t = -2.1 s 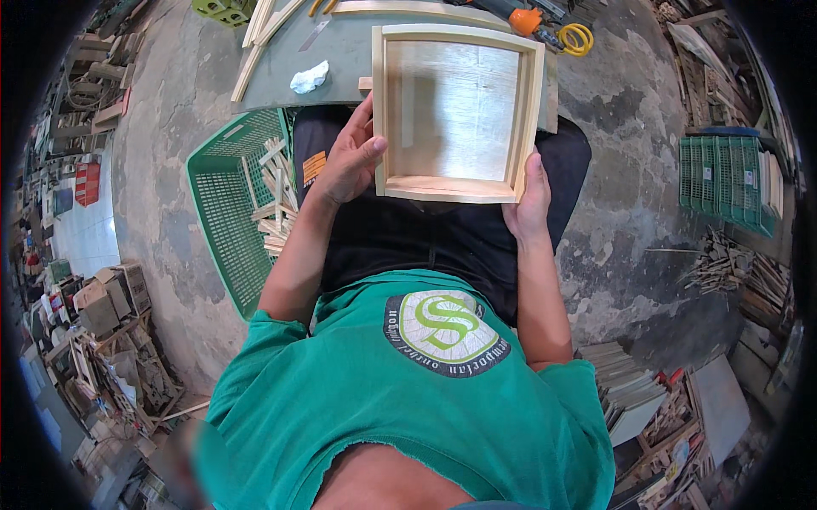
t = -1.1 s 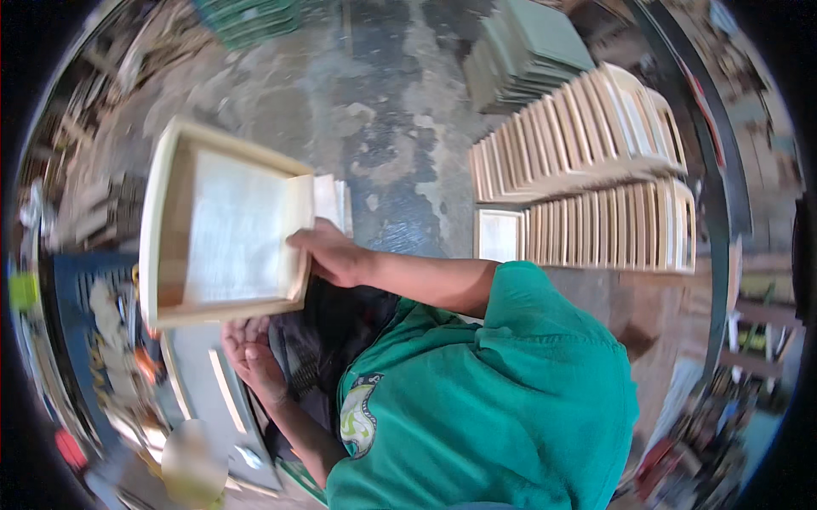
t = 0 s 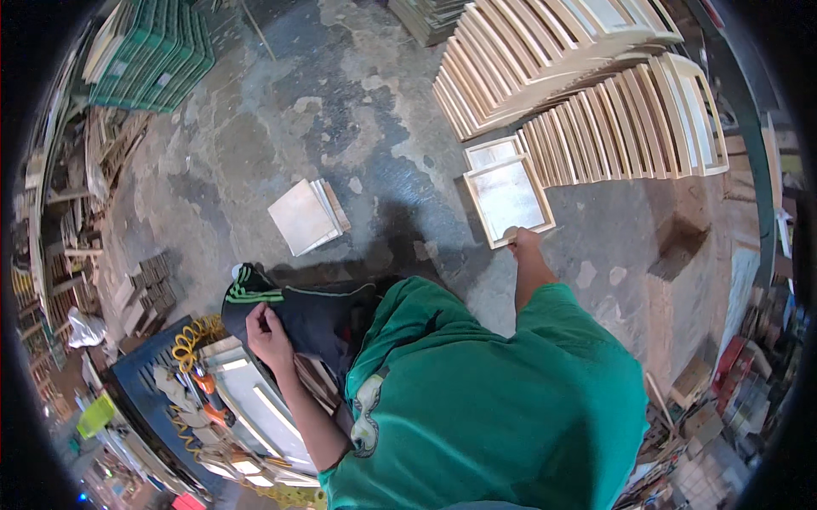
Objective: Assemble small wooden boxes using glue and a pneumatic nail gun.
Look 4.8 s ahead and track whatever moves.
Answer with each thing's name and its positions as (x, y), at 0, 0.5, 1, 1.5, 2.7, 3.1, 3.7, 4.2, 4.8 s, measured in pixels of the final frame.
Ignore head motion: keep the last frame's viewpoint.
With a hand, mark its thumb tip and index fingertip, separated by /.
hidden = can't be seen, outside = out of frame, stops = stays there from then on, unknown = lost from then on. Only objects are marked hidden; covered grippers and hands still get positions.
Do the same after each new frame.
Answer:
square wooden tray box: (508, 200) (499, 175) (493, 177) (497, 178) (509, 174) hidden hidden hidden hidden
left hand: (267, 312)/(262, 305) (254, 311)/(252, 310) (254, 314)/(252, 312) (253, 313)/(251, 313) (267, 341)/(274, 348) (283, 415)/(292, 418) (354, 439)/(353, 453) (355, 441)/(356, 450) (360, 442)/(361, 449)
right hand: (516, 228)/(514, 229) (504, 203)/(503, 204) (507, 201)/(506, 203) (510, 202)/(508, 203) (439, 247)/(439, 247) (390, 185)/(399, 188) (238, 278)/(243, 265) (229, 311)/(218, 304) (221, 432)/(201, 422)

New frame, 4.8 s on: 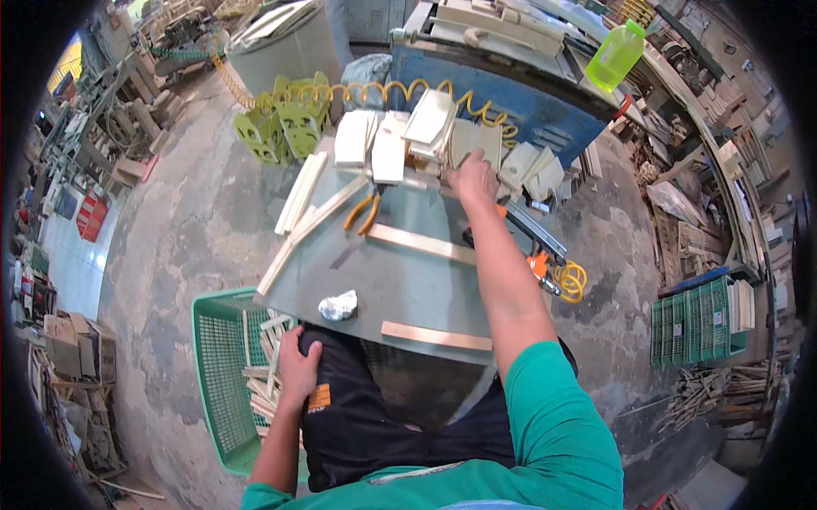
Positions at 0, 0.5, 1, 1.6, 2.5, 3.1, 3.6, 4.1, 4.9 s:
bunch of wooden panels with a dark knot: (475, 143) (505, 241) (396, 366) (352, 355) (361, 334) (362, 334) (366, 328) (418, 287) (410, 297)
stack of pale curved wooden panels: hidden hidden (491, 150) (491, 150) (486, 145) (482, 146) (485, 148) (501, 182) (414, 414)
left hand: (316, 346)/(300, 329) (333, 348)/(336, 346) (411, 376)/(420, 359) (365, 361)/(361, 352) (382, 343)/(371, 334) (385, 345)/(371, 329) (387, 335)/(374, 323) (425, 318)/(393, 274) (411, 354)/(446, 345)
right hand: (450, 170)/(479, 157) (537, 299)/(497, 265) (426, 417)/(433, 387) (492, 146)/(504, 149) (481, 150)/(484, 151) (470, 144)/(480, 153) (479, 131)/(489, 146) (505, 170)/(499, 175) (485, 384)/(475, 350)

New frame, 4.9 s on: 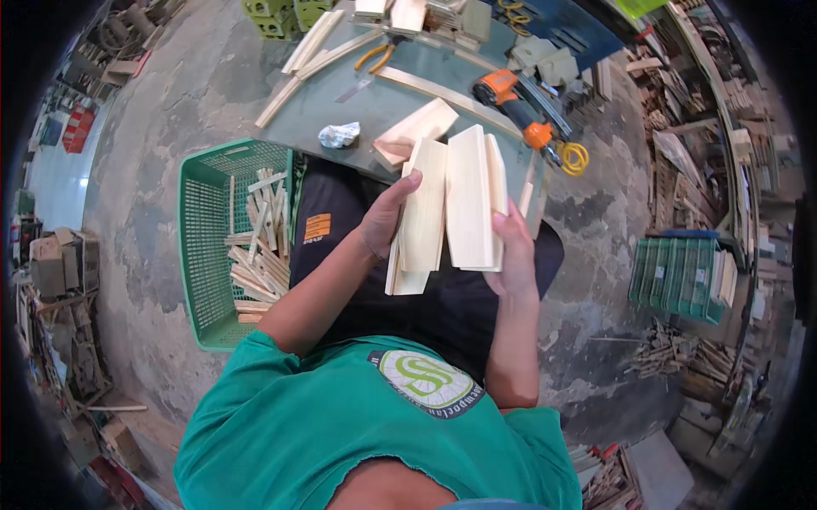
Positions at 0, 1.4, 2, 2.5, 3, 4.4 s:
stack of pale curved wooden panels: (419, 214) (437, 258) (430, 261) (444, 267) (405, 266) (417, 277)
curved wooden side panel: (470, 198) (456, 244) (473, 252) (478, 246) (494, 254) (426, 274)
curved wooden side panel with a brown mark: (495, 191) (465, 245) (484, 253) (489, 247) (505, 255) (435, 272)
left hand: (416, 172)/(448, 178) (456, 224)/(455, 207) (444, 205)/(433, 194) (439, 211)/(452, 205) (408, 224)/(447, 216) (410, 215)/(419, 210)
right hand: (489, 214)/(480, 184) (446, 262)/(470, 220) (462, 265)/(474, 227) (452, 270)/(477, 217) (468, 276)/(488, 231) (401, 299)/(446, 241)

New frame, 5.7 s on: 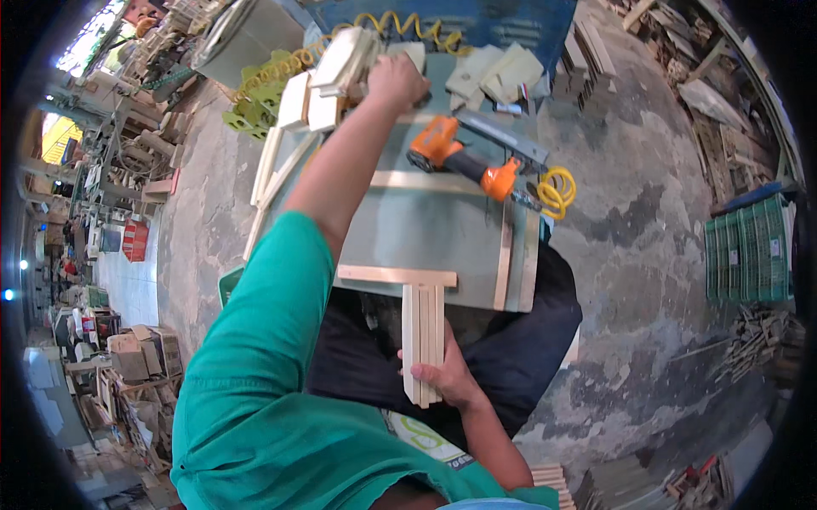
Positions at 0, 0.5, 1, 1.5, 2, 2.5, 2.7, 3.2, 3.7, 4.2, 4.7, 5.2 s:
bunch of wooden panels with a dark knot: (407, 59) (399, 83) stops
stack of pale curved wooden panels: (416, 344) (432, 332) (368, 334) (263, 222) (269, 234) stops
curved wooden side panel: (431, 344) (445, 331) (427, 341) (429, 358) (433, 354) (459, 353) (463, 347) (421, 266) (428, 264) (405, 249) (414, 256) (383, 328)
curved wooden side panel with a brown mark: (440, 344) (450, 333) (425, 346) (426, 355) (431, 351) (459, 352) (465, 346) (420, 265) (426, 264) (395, 262) (410, 270) (410, 270)
short flat wooden strip: (397, 275) (397, 275) (397, 275) (397, 275) (397, 275) (348, 200) (299, 153) (292, 156) stops
small white glue pouch: (303, 256) (303, 256) (303, 256) (303, 256) (303, 256) (303, 256) (303, 256) (303, 256) (303, 256) (334, 251) (503, 323) (472, 354)
left hand: (424, 81)/(401, 66) (428, 257)/(413, 217) (356, 315)/(388, 302) (280, 226)/(270, 203) (304, 220)/(303, 207) (317, 205)/(320, 200) (274, 174)/(275, 169) (265, 233)/(262, 223) (310, 329)/(310, 323) (352, 266)/(341, 253) (442, 262)/(416, 227) (368, 332)/(391, 273)
right hand: (413, 370)/(426, 316) (414, 360)/(448, 301) (418, 354)/(427, 316) (419, 364)/(433, 329) (423, 360)/(439, 327) (448, 360)/(467, 325) (455, 352)/(473, 321) (422, 297)/(438, 247) (417, 263)/(439, 229) (399, 280)/(412, 257) (533, 311)/(506, 296) (470, 348)/(481, 324)

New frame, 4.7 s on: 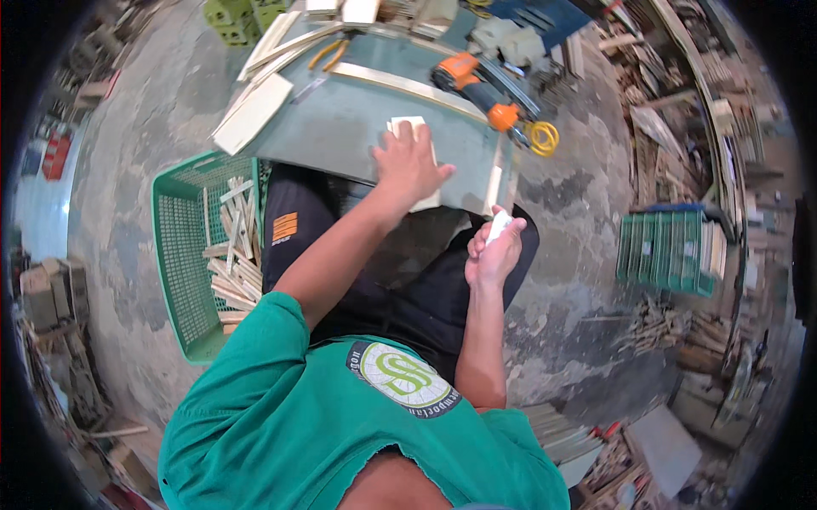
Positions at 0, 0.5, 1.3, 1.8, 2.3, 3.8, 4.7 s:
curved wooden side panel: (411, 159) (502, 236) (501, 304) (532, 305) (555, 304) (514, 304) (558, 294)
small white glue pouch: (498, 226) (504, 232) (494, 259) (482, 264) (462, 281) (509, 297) (503, 302)
left hand: (438, 170)/(421, 133) (409, 202)/(419, 158) (407, 305)/(434, 236) (413, 298)/(439, 217) (417, 279)/(438, 188) (397, 269)/(470, 239) (371, 163)/(406, 169)
right hand: (524, 219)/(494, 208) (500, 228)/(500, 214) (472, 247)/(476, 234) (459, 252)/(463, 240) (443, 269)/(445, 266) (486, 284)/(487, 275) (481, 287)/(484, 281)

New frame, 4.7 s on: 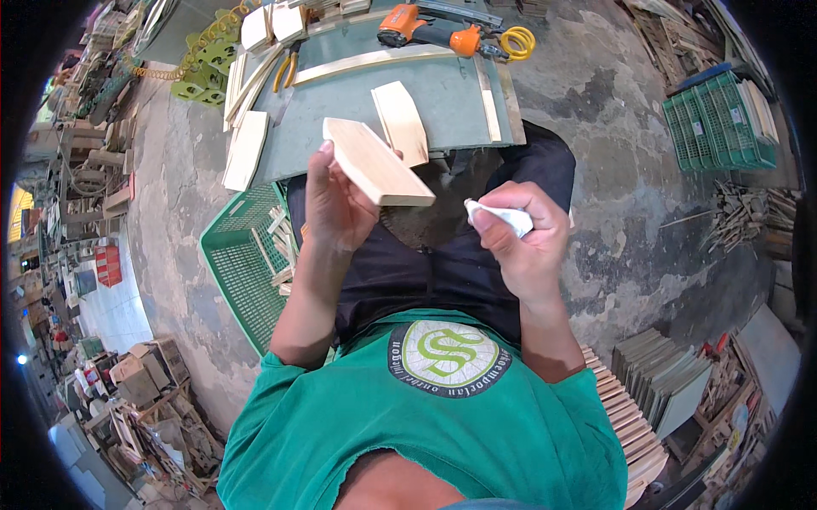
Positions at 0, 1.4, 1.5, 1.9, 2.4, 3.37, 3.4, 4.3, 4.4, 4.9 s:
curved wooden side panel: (375, 162) (349, 148) (336, 135) (338, 126) stops
curved wooden side panel with a brown mark: (400, 124) (400, 124) (400, 124) (400, 124) (436, 98) (488, 222) (488, 224) (480, 189) stops
small white glue pouch: (503, 219) (493, 209) (489, 220) (508, 230) (531, 210) (513, 203) (511, 203) (502, 235) (502, 235) (524, 213)
left hand: (327, 143)/(373, 132) (333, 127)/(353, 121) (327, 124)/(335, 119) (352, 123)/(353, 90) (417, 116)/(422, 94) (417, 218)/(471, 172) (416, 218)/(470, 173) (332, 182)/(439, 128) (328, 179)/(437, 129) (344, 178)/(436, 132)
right hand: (474, 212)/(480, 205) (490, 195)/(481, 194) (507, 195)/(486, 197) (536, 206)/(502, 211) (533, 202)/(516, 188) (485, 192)/(494, 180) (484, 192)/(493, 180) (480, 226)/(489, 221) (481, 224)/(489, 222) (501, 203)/(503, 196)

